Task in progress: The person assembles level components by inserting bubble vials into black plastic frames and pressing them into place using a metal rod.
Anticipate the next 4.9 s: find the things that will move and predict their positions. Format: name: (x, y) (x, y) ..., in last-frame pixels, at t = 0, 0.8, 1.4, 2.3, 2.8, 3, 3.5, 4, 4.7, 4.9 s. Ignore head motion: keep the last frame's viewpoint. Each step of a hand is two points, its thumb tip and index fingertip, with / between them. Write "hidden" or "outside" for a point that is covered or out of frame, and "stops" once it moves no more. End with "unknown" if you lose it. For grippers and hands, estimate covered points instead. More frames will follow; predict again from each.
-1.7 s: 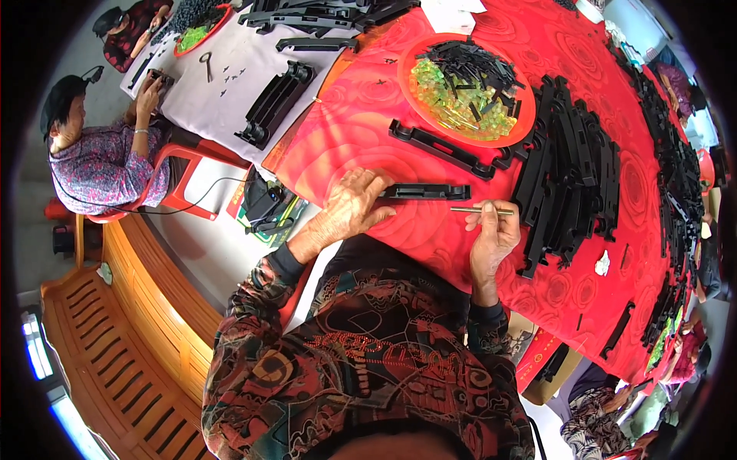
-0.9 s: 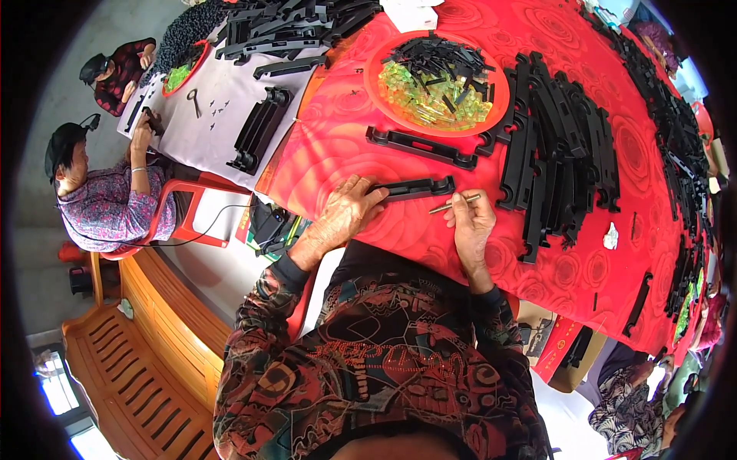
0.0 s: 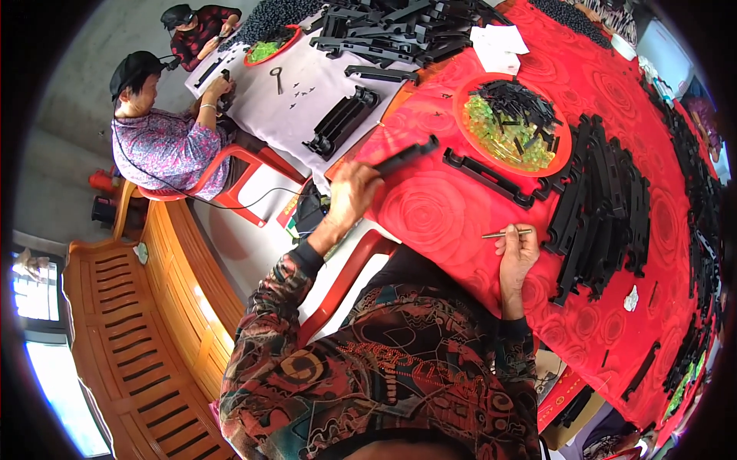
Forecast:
long black plastic frame: (394, 162) (348, 129) (356, 133) stops
long black plastic frame: (488, 178) (488, 178) (488, 178) (488, 176) (461, 207) (454, 222) stops
thin metal rod: (507, 233) (505, 234) (501, 235) (581, 285) (551, 260) (552, 228) (548, 160) (504, 148) (518, 137) (522, 133)
left hand: (380, 185)/(376, 176) (346, 146)/(338, 142) (355, 137)/(346, 134) (482, 186)/(487, 172) (451, 219)/(458, 208) (441, 233)/(450, 222) (439, 227)/(434, 205) (443, 233)/(441, 211) (445, 232)/(440, 205) (444, 231)/(437, 203)
right hand: (510, 226)/(511, 229) (508, 227)/(510, 229) (507, 227)/(510, 228) (620, 275)/(593, 274) (581, 239)/(556, 241) (551, 225)/(536, 239) (541, 162)/(543, 158) (500, 152)/(505, 146) (502, 145)/(510, 141) (515, 135)/(521, 134)

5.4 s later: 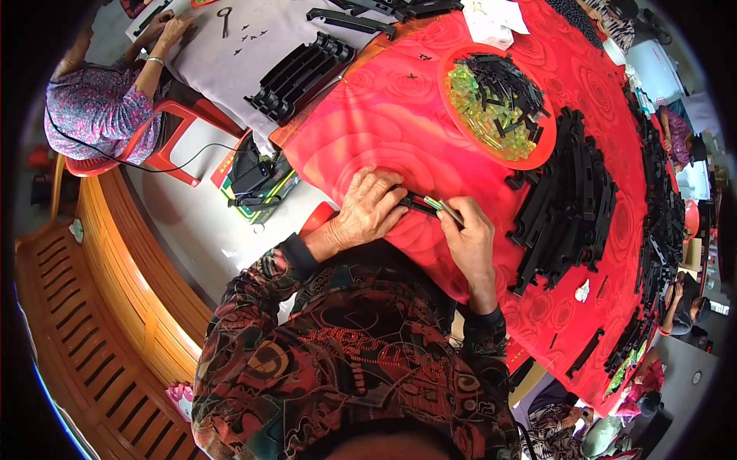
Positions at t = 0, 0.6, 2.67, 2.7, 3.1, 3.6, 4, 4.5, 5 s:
thin metal rod: (451, 213) (437, 208) (453, 219) (466, 221) (464, 208) (439, 205) (436, 202) (488, 198) (524, 132)
right hand: (443, 211)/(451, 208) (428, 202)/(437, 201) (447, 219)/(449, 207) (457, 218)/(458, 208) (461, 202)/(456, 201) (429, 205)/(435, 199) (426, 201)/(432, 198) (491, 179)/(481, 186) (518, 136)/(522, 133)

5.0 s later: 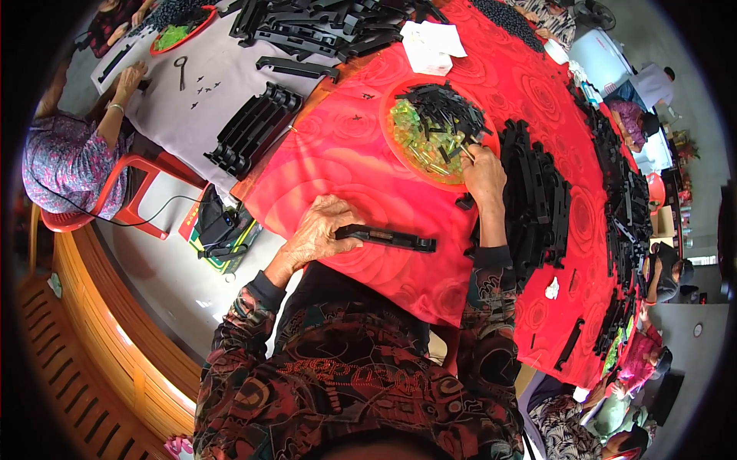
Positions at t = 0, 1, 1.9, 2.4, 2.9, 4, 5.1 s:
thin metal rod: (469, 153) hidden (430, 257) (447, 235) (423, 232) (410, 226) (401, 229)
small black plastic strip: hidden hidden (402, 248) (413, 232) (390, 236) (383, 231) (380, 232)
left hand: (356, 247)/(359, 224) (353, 212)/(351, 215) (388, 247)/(388, 253) (356, 233)/(348, 201) (350, 246)/(352, 224) (355, 251)/(361, 229) (351, 246)/(377, 233)
right hand: (464, 157)/(467, 153) (413, 217)/(417, 210) (411, 256)/(415, 257) (426, 237)/(430, 243) (403, 237)/(408, 241) (396, 229)/(407, 233) (392, 232)/(404, 234)

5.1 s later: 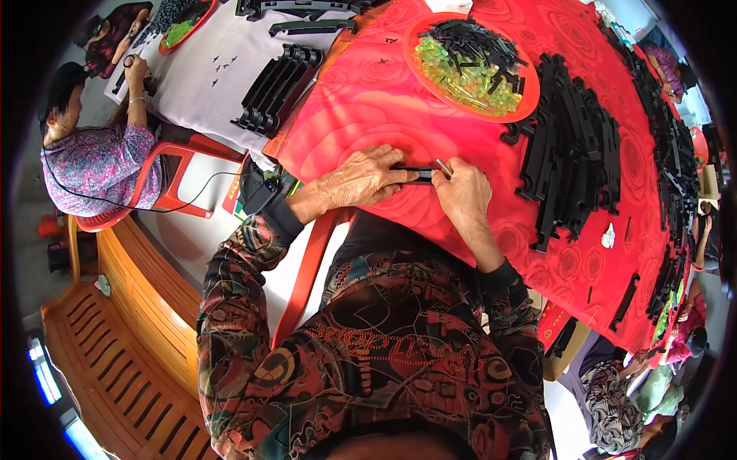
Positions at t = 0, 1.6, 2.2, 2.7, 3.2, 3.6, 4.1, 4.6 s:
long black plastic frame: (418, 175) (436, 176) stops
thin metal rod: (444, 169) (465, 171) (471, 173) (472, 175) (468, 171) (472, 170) (470, 171) (466, 166)
left hand: (394, 190)/(419, 174) (399, 190)/(433, 175) (399, 189)/(434, 175) (400, 193)/(439, 176) (404, 195)/(437, 177) (406, 191)/(432, 175) stops
right hand: (435, 172)/(448, 175) (463, 168)/(464, 165) (460, 170)/(464, 170) (462, 171)/(466, 171) (457, 166)/(464, 169) (464, 161)/(467, 166) (462, 164)/(467, 166) (457, 162)/(464, 164)

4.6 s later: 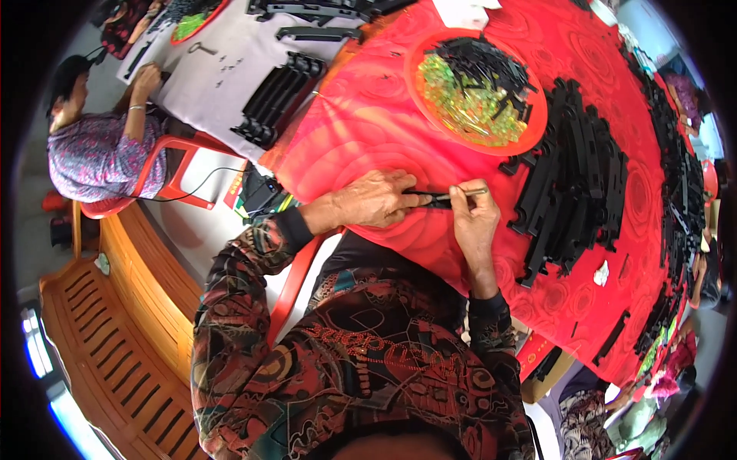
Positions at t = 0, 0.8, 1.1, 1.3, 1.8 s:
long black plastic frame: (433, 201) (298, 106) stops
thin metal rod: (462, 194) (467, 218) (462, 223) stops
left hand: (402, 213)/(427, 198) (306, 128)/(299, 117) (309, 124)/(294, 103) (308, 125)/(283, 103) (302, 122)/(280, 97)
right hand: (454, 189)/(459, 192) (463, 213)/(466, 215) (457, 218)/(460, 220) stops

